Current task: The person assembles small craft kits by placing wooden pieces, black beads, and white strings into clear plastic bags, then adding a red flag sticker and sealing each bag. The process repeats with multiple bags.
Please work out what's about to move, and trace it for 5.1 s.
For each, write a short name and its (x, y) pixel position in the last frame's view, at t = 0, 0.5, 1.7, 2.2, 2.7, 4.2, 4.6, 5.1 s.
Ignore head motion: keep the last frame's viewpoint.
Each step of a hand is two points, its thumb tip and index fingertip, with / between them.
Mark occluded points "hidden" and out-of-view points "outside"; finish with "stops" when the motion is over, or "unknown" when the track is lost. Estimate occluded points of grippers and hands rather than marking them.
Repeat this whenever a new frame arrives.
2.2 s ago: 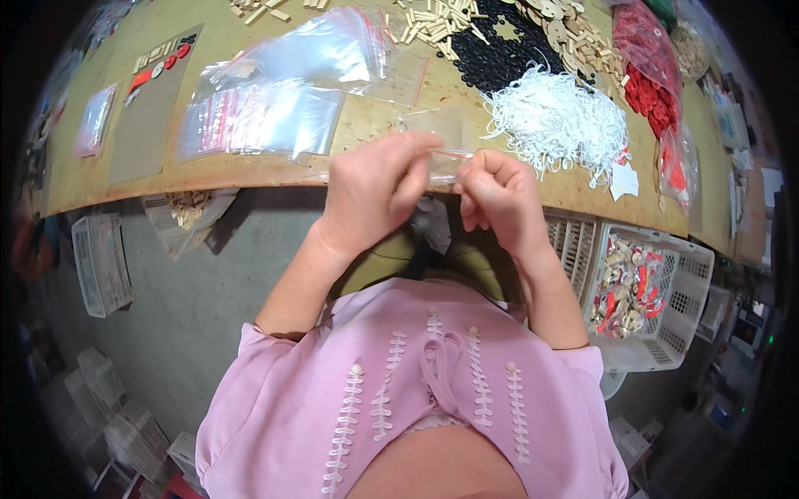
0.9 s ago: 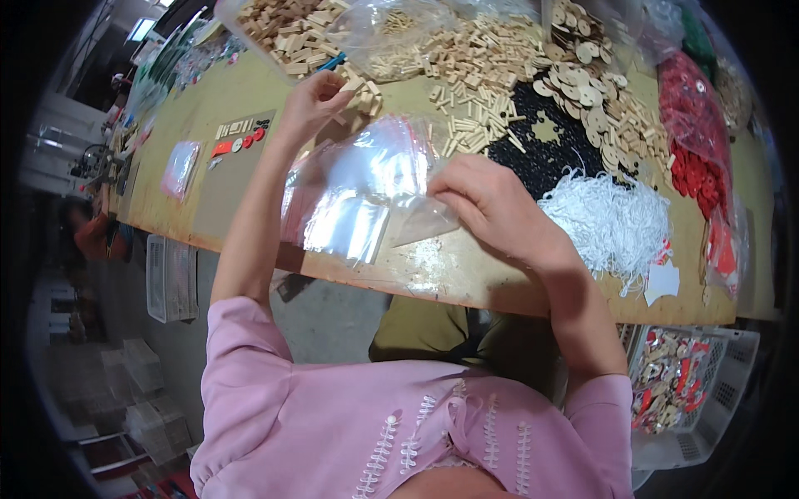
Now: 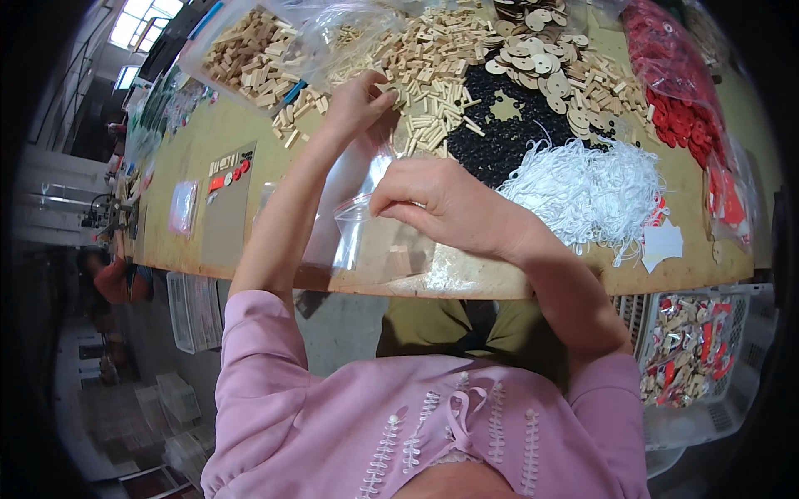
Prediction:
clear plastic zip bag: (390, 240) (390, 197) (400, 247) (404, 237) (405, 203) (408, 203) (399, 248) (440, 297)
flat wooden blocks: (402, 259) hidden (420, 262) (421, 258) (413, 221) (415, 222) (399, 270) (434, 272)
short wooden pieces: hidden (390, 75) (399, 258) (401, 254) (397, 220) hidden hidden hidden
thin wooden dowels: hidden hidden (420, 120) (411, 125) (400, 149) (405, 200) (386, 251) hidden
left hand: (391, 96)/(384, 84) (389, 77)/(386, 67) (420, 126)/(422, 117) (410, 119)/(410, 115) (386, 140)/(394, 130) (390, 129)/(389, 133) (368, 151)/(397, 154) (501, 142)/(505, 113)
right hand: (386, 215)/(378, 208) (395, 192)/(390, 187) (398, 214)/(389, 213) (400, 205)/(392, 203) (412, 184)/(408, 181) (421, 180)/(415, 175) (407, 208)/(392, 209) (474, 306)/(463, 304)

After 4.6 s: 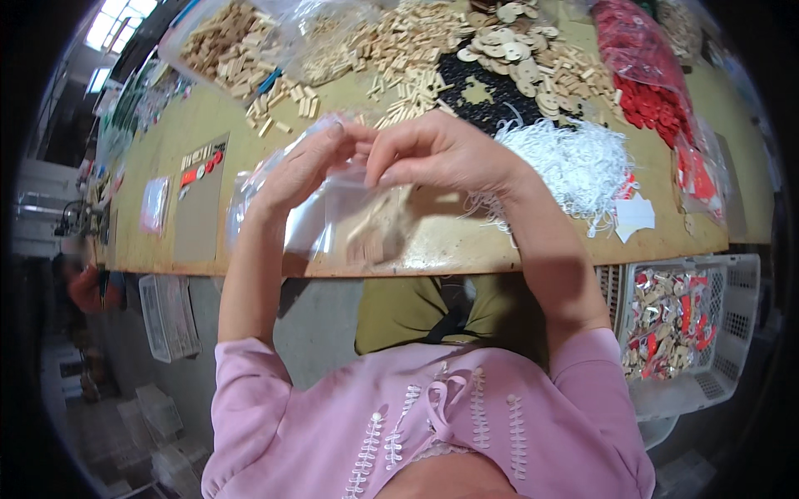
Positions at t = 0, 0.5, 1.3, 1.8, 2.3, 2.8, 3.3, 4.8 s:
clear plastic zip bag: (378, 222) (421, 269) (472, 254) (458, 257) (454, 256) (454, 257) (455, 259) (446, 265)
flat wooden blocks: (378, 245) (413, 245) (463, 245) (451, 246) (447, 247) (446, 249) (446, 249) (437, 257)
handful of black beads: hidden hidden (465, 97) (462, 121) (460, 124) (461, 125) hidden hidden
left hand: (345, 130)/(372, 134) (472, 124)/(476, 97) (459, 74)/(473, 89) (436, 90)/(483, 108) (448, 108)/(479, 113) (451, 109)/(480, 114) (440, 105)/(444, 117) (458, 131)/(451, 125)
right hand: (385, 182)/(370, 184) (455, 277)/(445, 274) (511, 262)/(506, 260) (499, 269)/(495, 264) (496, 271)/(489, 265) (491, 273)/(487, 268) (491, 277)/(485, 274) (484, 282)/(478, 279)

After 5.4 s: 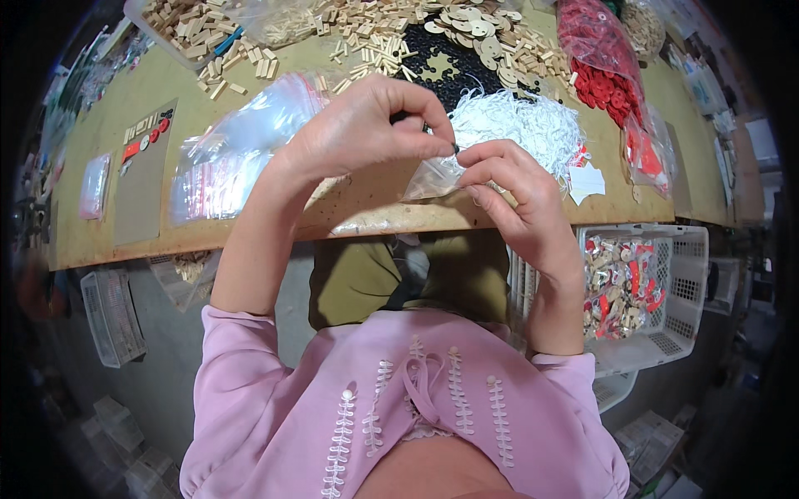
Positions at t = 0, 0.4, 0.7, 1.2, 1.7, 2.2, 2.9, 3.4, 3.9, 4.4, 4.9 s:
clear plastic zip bag: (434, 178) (403, 177) (397, 178) (412, 175) (476, 199) (536, 173) (551, 189) (557, 174) (540, 175) (536, 180) (533, 181)
handful of black beads: (431, 132) (402, 100) (396, 120) (400, 185) (467, 215) (533, 181) hidden hidden hidden hidden hidden
round wooden disc: hidden hidden hidden hidden (482, 58) (562, 142) (549, 201) (555, 186) hidden hidden hidden
small wooden blocks: hidden hidden hidden hidden hidden hidden (514, 66) (563, 96) (543, 186) (535, 190) (532, 191)
left hand: (440, 147)/(436, 143) (381, 41)/(440, 64) (362, 40)/(445, 76) (374, 31)/(469, 79) (483, 63)/(482, 53) (556, 124)/(550, 111) (519, 67)/(505, 53) (556, 103)/(560, 88) (535, 97)/(552, 89) (494, 48)/(505, 38) (490, 46)/(501, 38)
right hand: (473, 191)/(468, 183) (436, 181)/(429, 174) (428, 172)/(418, 162) (435, 172)/(427, 163) (507, 217)/(502, 208) (561, 190)/(559, 183) (567, 210)/(571, 201) (572, 192)/(574, 184) (554, 197)/(553, 189) stops

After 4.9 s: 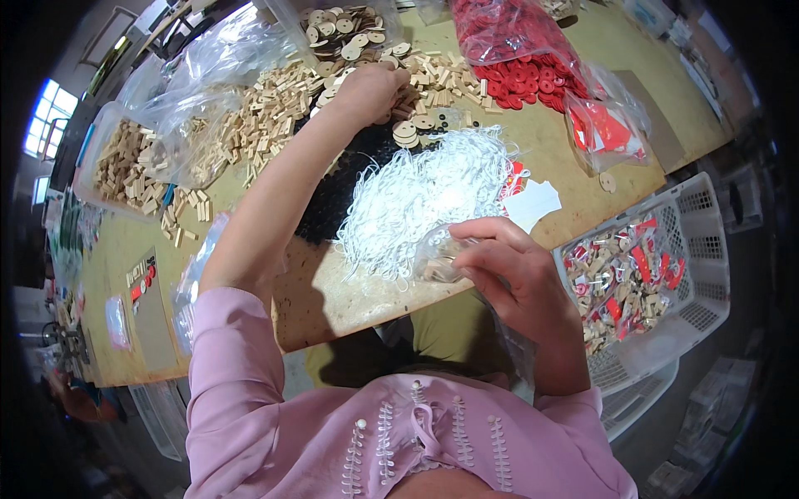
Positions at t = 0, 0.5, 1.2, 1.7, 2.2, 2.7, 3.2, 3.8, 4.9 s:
clear plastic zip bag: (439, 256) (435, 259) (434, 260) (434, 262) (421, 261) (369, 297) (398, 290) (396, 226) (361, 215)
small wooden strips: hidden (399, 89) (389, 76) (415, 91) (449, 208) (366, 247) (402, 297) (403, 235) (363, 230)
left hand: (392, 94)/(399, 79) (391, 93)/(396, 85) (383, 44)/(395, 50) (421, 95)/(409, 88) (429, 228)/(446, 200) (360, 217)/(407, 183) (371, 259)/(365, 248) (373, 215)/(377, 224) (315, 175)/(325, 199)
right hand: (470, 268)/(464, 264) (466, 269)/(461, 258) (462, 270)/(459, 258) (466, 274)/(462, 261) (458, 262)/(451, 255) (401, 291)/(391, 283) (425, 270)/(415, 265) (515, 124)/(509, 117) (500, 105)/(513, 84)

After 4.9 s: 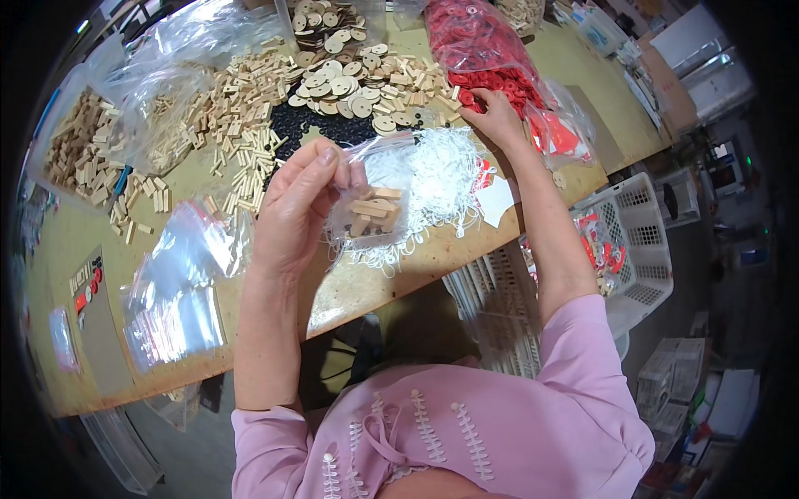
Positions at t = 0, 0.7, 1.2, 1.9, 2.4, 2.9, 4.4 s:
clear plastic zip bag: (372, 195) (370, 189) (375, 206) (408, 208) (385, 209) (396, 211) (403, 261)
red plastic discs: (468, 99) (468, 97) (491, 97) (429, 128) (398, 194) (404, 204) (419, 258)
red flag sticker: hidden hidden hidden hidden hidden (492, 192) (459, 209)
left hand: (327, 151)/(334, 177) (355, 165)/(358, 178) (383, 184)/(376, 179) (402, 203)/(396, 193) (387, 188)/(382, 182) (387, 197)/(382, 192) (406, 252)/(404, 244)
right hand: (463, 111)/(476, 93) (465, 106)/(474, 94) (487, 100)/(478, 102) (413, 134)/(382, 112) (508, 130)/(502, 126) (480, 202)/(501, 195) (489, 189)/(474, 181)

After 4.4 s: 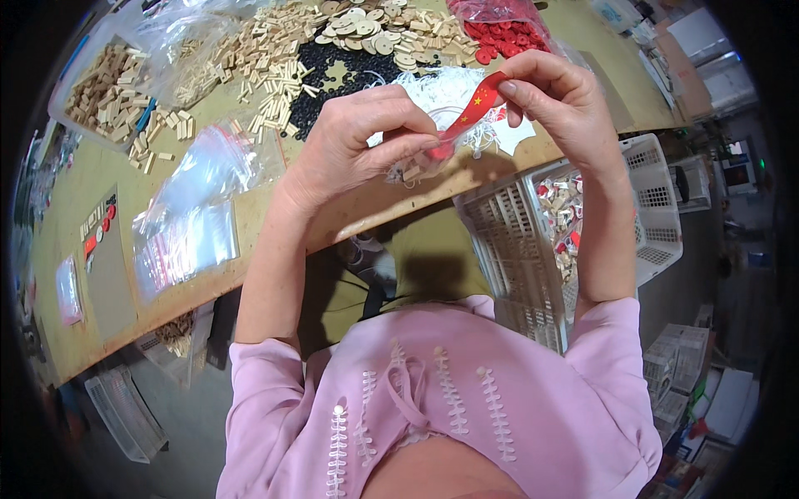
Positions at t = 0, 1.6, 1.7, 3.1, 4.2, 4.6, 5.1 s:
clear plastic zip bag: (424, 152) (349, 188) (349, 187) (401, 251) (403, 239) (366, 247) (334, 213)
red plastic discs: (439, 150) hidden hidden (397, 245) (410, 238) (376, 242) (353, 230)
red flag sticker: (476, 105) (364, 176) (363, 174) hidden hidden hidden hidden
white string: hidden hidden hidden hidden (300, 188) (308, 181) (330, 205)
left hand: (427, 143)/(425, 136) (368, 206)/(354, 160) (366, 205)/(352, 160) (391, 276)/(392, 264) (271, 204)/(270, 193) (299, 194)/(288, 190) (313, 221)/(315, 206)
right hand: (502, 88)/(488, 81) (376, 156)/(371, 163) (374, 162)/(373, 164) (418, 268)/(408, 252) (432, 252)/(426, 246) (399, 254)/(392, 247) (348, 224)/(338, 217)

